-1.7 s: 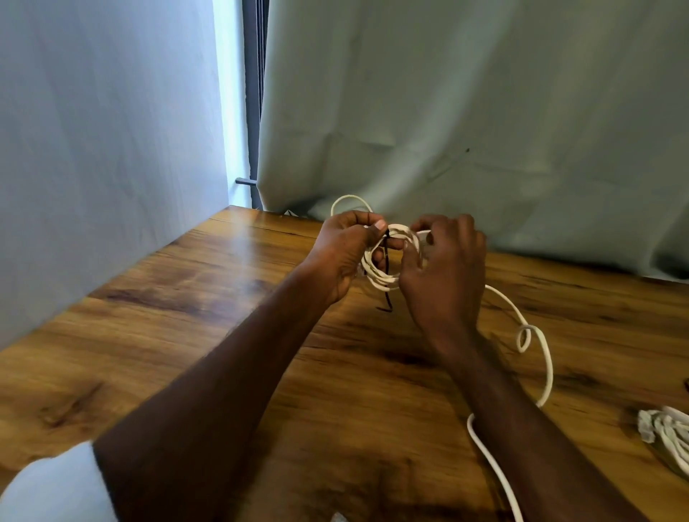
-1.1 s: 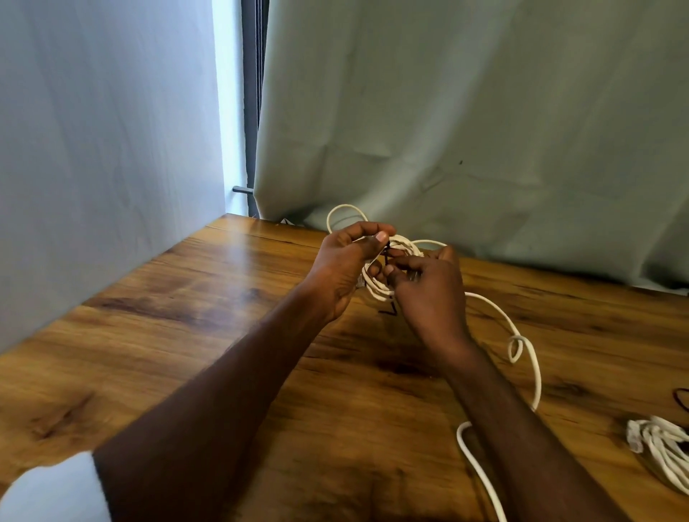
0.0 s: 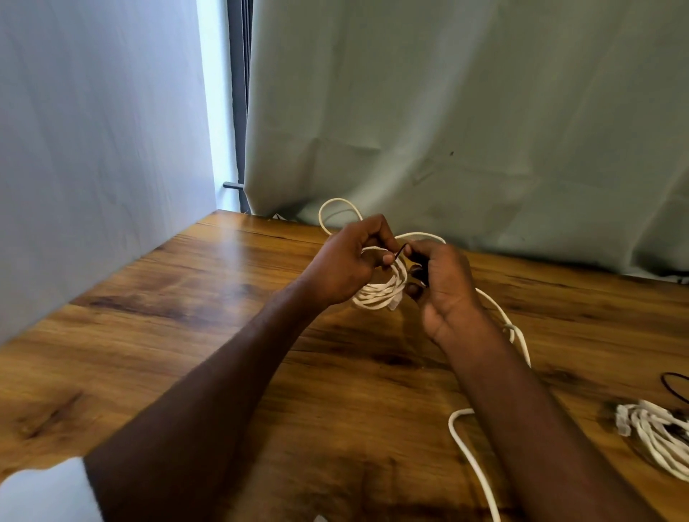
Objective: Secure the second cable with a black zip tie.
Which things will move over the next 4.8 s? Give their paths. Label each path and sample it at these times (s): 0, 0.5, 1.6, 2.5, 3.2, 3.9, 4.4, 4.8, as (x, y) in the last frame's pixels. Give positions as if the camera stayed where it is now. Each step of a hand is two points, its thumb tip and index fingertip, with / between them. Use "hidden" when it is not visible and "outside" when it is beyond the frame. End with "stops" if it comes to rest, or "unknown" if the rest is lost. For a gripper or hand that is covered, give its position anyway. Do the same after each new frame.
coiled white ethernet cable: (380, 282) (398, 292) (368, 273) (378, 285) (400, 280) (400, 276) (377, 269) (371, 282)
black zip tie: (398, 254) (415, 267) (373, 250) (381, 239) (416, 249) (407, 249) (383, 241) (378, 259)
left hand: (385, 260)/(390, 250) (402, 276)/(418, 256) (368, 246)/(374, 240) (373, 262)/(384, 268) (404, 262)/(402, 241) (394, 253)/(408, 241) (372, 242)/(378, 237) (375, 249)/(376, 251)
right hand: (406, 249)/(402, 249) (420, 249)/(420, 252) (390, 262)/(386, 249) (382, 252)/(386, 244) (416, 243)/(412, 237) (407, 253)/(396, 253) (392, 256)/(387, 246) (395, 262)/(386, 255)

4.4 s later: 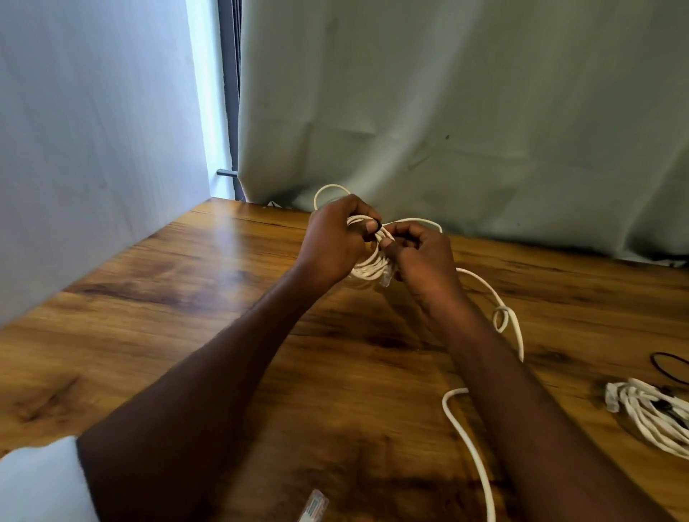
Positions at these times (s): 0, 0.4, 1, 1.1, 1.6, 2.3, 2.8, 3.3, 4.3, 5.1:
coiled white ethernet cable: (371, 254) (366, 267) (363, 262) (363, 263) (370, 271) (370, 264) (380, 260) (387, 262) (384, 256) (388, 264)
black zip tie: (378, 226) (373, 244) (373, 238) (373, 239) (382, 244) (382, 236) (384, 232) (386, 236) (379, 232) (383, 237)
left hand: (366, 226)/(372, 222) (369, 234)/(371, 235) (371, 236)/(368, 239) (372, 236)/(368, 239) (376, 242)/(373, 242) (372, 237)/(376, 239) (375, 238)/(383, 240) (373, 240)/(379, 240) (365, 240)/(376, 239) (371, 243)/(380, 242)
right hand: (386, 241)/(381, 231) (390, 247)/(380, 239) (382, 239)/(384, 239) (388, 237)/(391, 238) (394, 247)/(394, 240) (397, 243)/(391, 226) (398, 238)/(392, 224) (393, 240)/(388, 227) (394, 243)/(385, 223) (392, 244)/(387, 233)

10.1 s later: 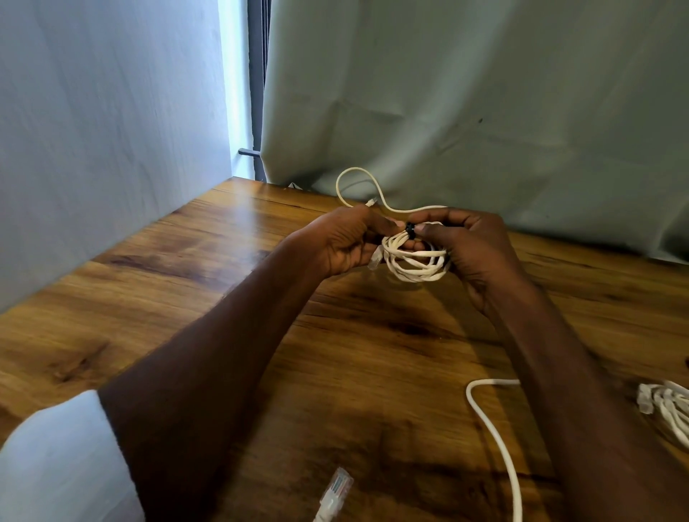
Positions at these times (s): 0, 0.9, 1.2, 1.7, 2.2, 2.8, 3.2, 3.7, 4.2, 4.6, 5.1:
coiled white ethernet cable: (413, 255) (416, 251) (416, 255) (416, 254) (408, 248) (414, 255) (411, 252) (412, 259) (409, 245) (411, 222) (416, 222)
black zip tie: (410, 230) (413, 223) (413, 230) (417, 226) (406, 222) (413, 228) (411, 223) (413, 231) (410, 216) (419, 194) (425, 194)
left hand: (395, 234)/(403, 233) (397, 225)/(403, 223) (400, 230)/(405, 227) (405, 227)/(408, 228) (394, 224)/(403, 222) (400, 226)/(404, 225) (396, 221)/(397, 219) (399, 227)/(400, 226) (399, 215)/(397, 212) (401, 216)/(404, 210) (397, 205)/(412, 210)
right hand: (419, 232)/(412, 223) (423, 226)/(415, 215) (422, 231)/(417, 221) (423, 218)/(421, 216) (419, 227)/(412, 213) (425, 224)/(416, 218) (420, 221)/(415, 214) (418, 228)/(414, 222) (425, 218)/(416, 207) (436, 210)/(437, 193) (441, 209)/(434, 204)

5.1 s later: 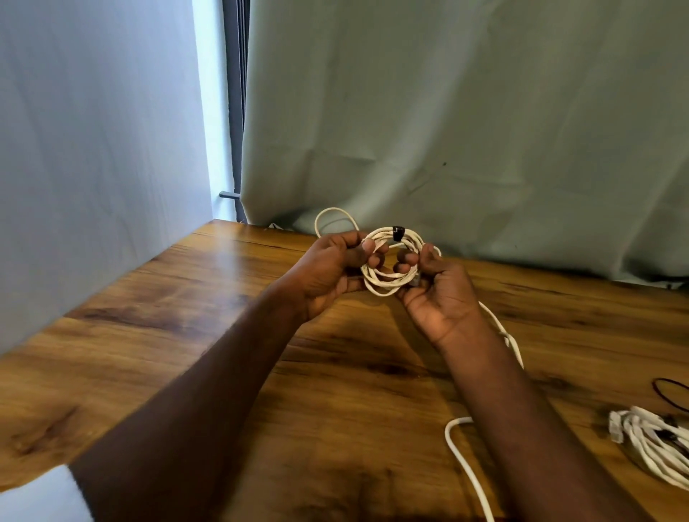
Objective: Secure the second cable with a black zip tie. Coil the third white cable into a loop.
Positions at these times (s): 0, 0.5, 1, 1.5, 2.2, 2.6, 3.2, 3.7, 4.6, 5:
coiled white ethernet cable: (391, 260) (383, 260) (414, 237) (615, 387) (559, 392) stops
black zip tie: (397, 234) (389, 234) (396, 215) (571, 362) (534, 371) (516, 375) stops
long white ethernet cable: (509, 340) (509, 340) (509, 340) (509, 340) (413, 282) (359, 256) (335, 248) (391, 240) (334, 290) (370, 260)
left hand: (371, 246)/(386, 250) (360, 239)/(380, 249) (367, 228)/(383, 250) (543, 425)/(473, 401) (392, 294)/(415, 283) (352, 254)/(349, 271) (320, 224)/(330, 249) (390, 218)/(383, 220) (342, 207)/(368, 227) (367, 242)/(377, 281)
right hand: (413, 247)/(406, 243) (405, 252)/(396, 244) (418, 238)/(422, 212) (602, 412)/(603, 367) (456, 309)/(435, 256) (389, 272)/(385, 270) (309, 320)/(305, 290) (391, 242)/(385, 239) (319, 306)/(331, 312) (377, 241)/(378, 253)

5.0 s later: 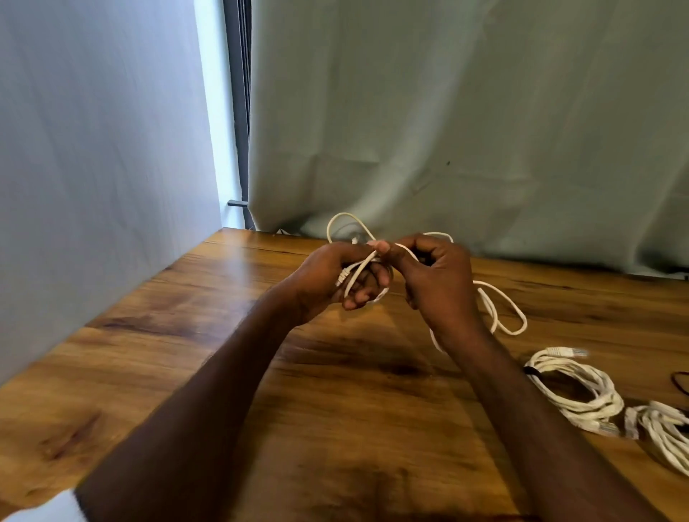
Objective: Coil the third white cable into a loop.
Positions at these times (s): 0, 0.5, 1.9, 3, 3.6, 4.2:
long white ethernet cable: (377, 262) (384, 241) (369, 270) (366, 271) (349, 232) (353, 260)
left hand: (373, 244)/(384, 282) (360, 218)/(361, 223) (375, 231)/(377, 265) (375, 240)/(382, 278) (335, 198)/(345, 208) (352, 229)/(364, 264)
right hand: (383, 243)/(384, 255) (394, 245)/(382, 281) (399, 243)/(393, 251) (377, 254)/(379, 251) (362, 270)/(358, 305) (347, 262)/(354, 284)

